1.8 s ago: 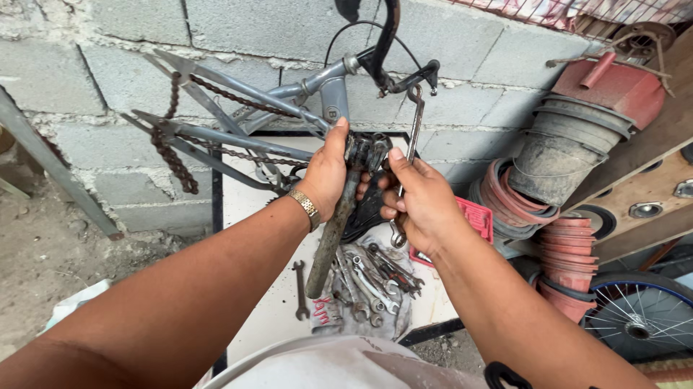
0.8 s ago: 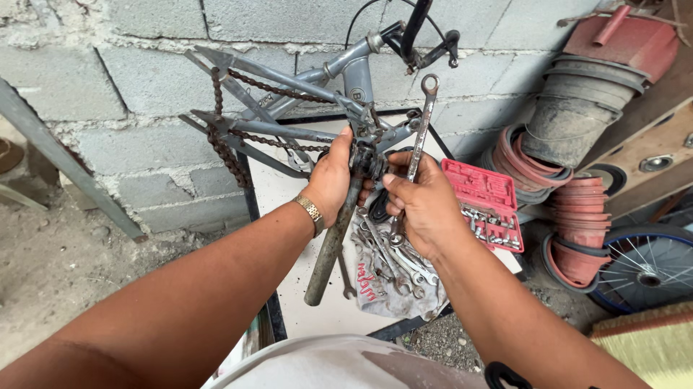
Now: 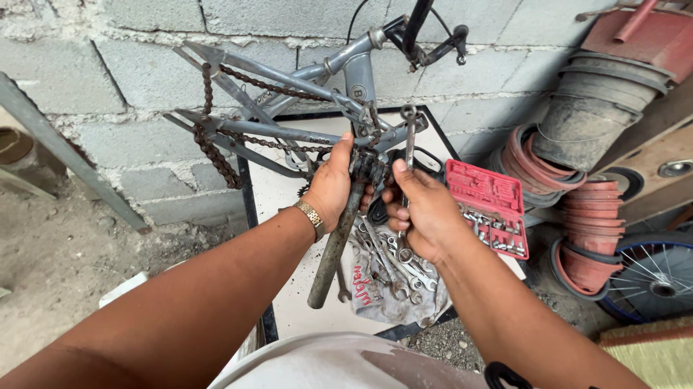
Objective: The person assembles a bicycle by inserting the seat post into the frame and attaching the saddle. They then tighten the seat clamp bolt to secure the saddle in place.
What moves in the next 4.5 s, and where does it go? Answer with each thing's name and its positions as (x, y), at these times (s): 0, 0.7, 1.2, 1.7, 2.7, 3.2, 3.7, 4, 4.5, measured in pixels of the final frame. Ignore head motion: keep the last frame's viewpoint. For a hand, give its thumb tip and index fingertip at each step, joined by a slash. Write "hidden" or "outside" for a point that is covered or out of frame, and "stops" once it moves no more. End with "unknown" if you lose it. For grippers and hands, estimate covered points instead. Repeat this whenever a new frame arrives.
rusty metal seat post with clamp: (340, 229) (333, 218) (326, 225) (328, 228) (336, 231) (334, 227) (327, 237) (323, 244) (314, 275)
long silver ring wrench: (407, 178) (410, 205) (379, 240) stops
short dark open-end wrench: (341, 279) (341, 279) (341, 279) (363, 261) (385, 179) (385, 173) (383, 191) (378, 197) (366, 237)
left hand: (346, 133)/(372, 171) (321, 125)/(364, 155) (312, 131)/(349, 163) (318, 132)/(356, 165) (337, 133)/(365, 166) (341, 120)/(371, 157) (351, 135)/(372, 173) (350, 147)/(369, 191) (343, 188)/(356, 233)
right hand: (398, 165)/(396, 181) (409, 207)/(400, 210) (394, 257)/(392, 237) (364, 307)/(351, 274) (393, 158)/(386, 190) (393, 166)/(396, 161) (395, 180)/(387, 180) (380, 192)/(380, 203) (368, 229)/(368, 240)

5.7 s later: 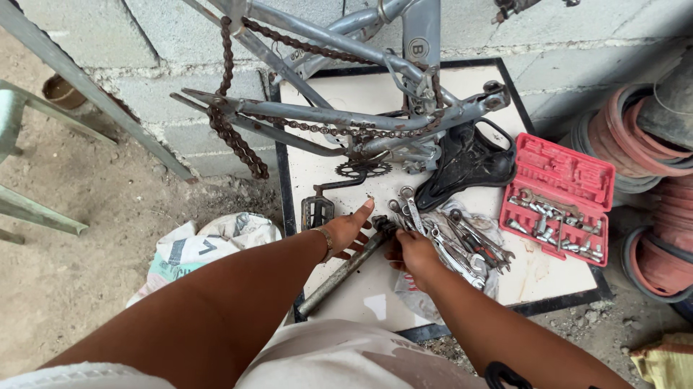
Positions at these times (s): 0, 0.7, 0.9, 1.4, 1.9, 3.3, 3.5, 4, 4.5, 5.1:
rusty metal seat post with clamp: (346, 268) (348, 260) (351, 256) (347, 251) (347, 249) (345, 273) stops
short dark open-end wrench: (396, 234) (401, 230) (401, 230) (404, 231) (395, 261) hidden hidden hidden hidden hidden
seat clamp bolt with lever: hidden hidden hidden hidden hidden (481, 131) (475, 121) (478, 97) (494, 78) (487, 85)
left hand: (370, 201)/(371, 227) (372, 207)/(370, 232) (371, 206)/(370, 233) (370, 207)/(372, 235) (370, 205)/(372, 233) (476, 126)/(474, 123) (481, 104)/(479, 100) (482, 84)/(479, 83) (498, 55)/(475, 75) (500, 57)/(468, 86)
right hand: (400, 233)/(394, 237) (394, 259)/(392, 254) (393, 260)/(393, 254) (393, 264)/(391, 252) (408, 266)/(407, 242) (486, 131)/(489, 120) (505, 110)/(482, 131) (498, 88)/(489, 101) (519, 68)/(484, 93) (500, 84)/(486, 93)

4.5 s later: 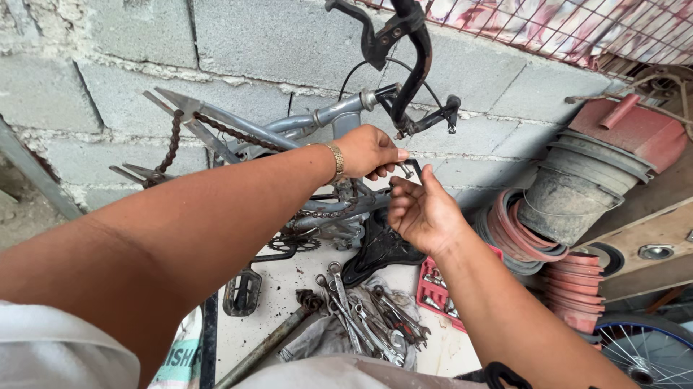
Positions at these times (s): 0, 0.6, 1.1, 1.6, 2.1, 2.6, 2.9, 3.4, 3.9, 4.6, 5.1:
left hand: (408, 155)/(393, 166) (410, 156)/(388, 174) (413, 160)/(395, 172) (404, 155)/(392, 168) (403, 153)/(395, 163) (400, 150)/(395, 157) (406, 146)/(392, 157) (403, 152)/(397, 154) (400, 159)/(403, 158) (404, 148)/(389, 170) (419, 145)/(393, 169)
right hand: (423, 166)/(399, 182) (411, 176)/(401, 181) (420, 174)/(400, 186) (413, 169)/(391, 183) (409, 167)/(391, 179) (406, 166)/(393, 176) (408, 166)/(404, 170) (408, 169)/(409, 169) (415, 168)/(407, 172) (407, 175)/(415, 166) (430, 163)/(417, 171)

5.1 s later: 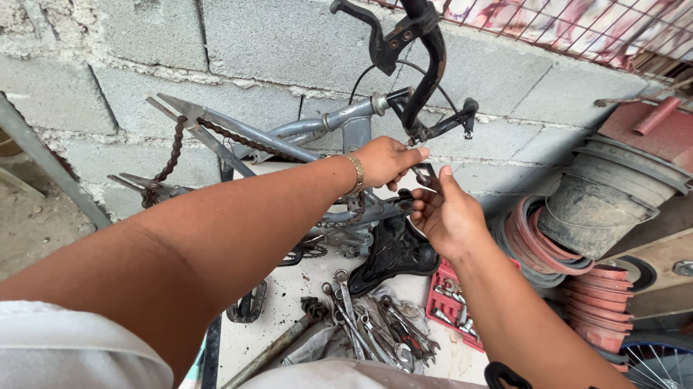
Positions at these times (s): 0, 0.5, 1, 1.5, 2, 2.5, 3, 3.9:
seat clamp bolt with lever: (423, 177) (431, 171) (429, 174) (427, 187) (424, 185) (423, 192) (426, 193) (418, 214)
left hand: (429, 153)/(402, 177) (431, 160)/(416, 171) (427, 157)/(409, 179) (423, 166)/(406, 190) (422, 164)/(409, 185) (419, 172)/(407, 188) (422, 173)/(408, 193) (411, 174)/(412, 172)
right hand: (440, 171)/(427, 180) (440, 179)/(438, 172) (444, 178)/(438, 178) (429, 194)/(436, 187) (431, 189)/(433, 187) (430, 199)/(431, 195) (444, 184)/(424, 198) (426, 220)/(422, 226)

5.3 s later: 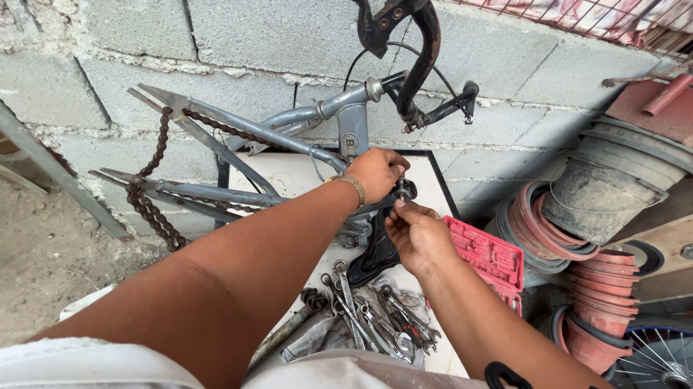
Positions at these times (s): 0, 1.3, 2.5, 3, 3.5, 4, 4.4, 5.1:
seat clamp bolt with lever: (402, 192) (402, 186) (410, 184) (407, 176) (410, 176) (412, 180) stops
left hand: (399, 170)/(407, 168) (397, 165)/(401, 160) (413, 212)/(407, 167) (411, 197)/(399, 176) (414, 197)/(401, 176) (416, 200)/(405, 177) stops
right hand: (400, 200)/(403, 204) (403, 195)/(404, 205) (415, 165)/(408, 158) (409, 158)/(401, 160) (409, 162)/(401, 162) (402, 155)/(404, 169) (402, 157)/(397, 168) (408, 159)/(395, 172)

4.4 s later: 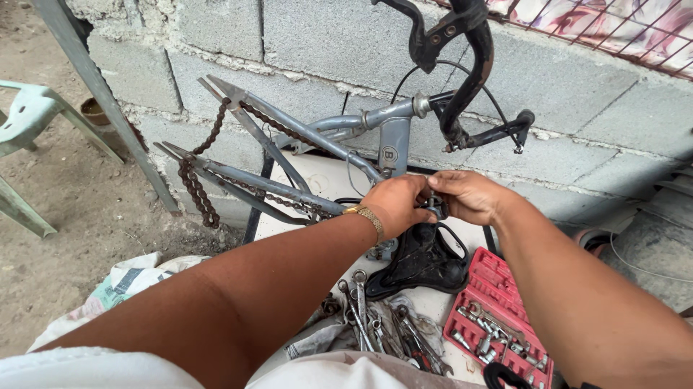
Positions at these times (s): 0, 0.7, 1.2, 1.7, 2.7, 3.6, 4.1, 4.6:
left hand: (431, 221)/(422, 198) (430, 222)/(424, 196) (429, 223)/(439, 198) stops

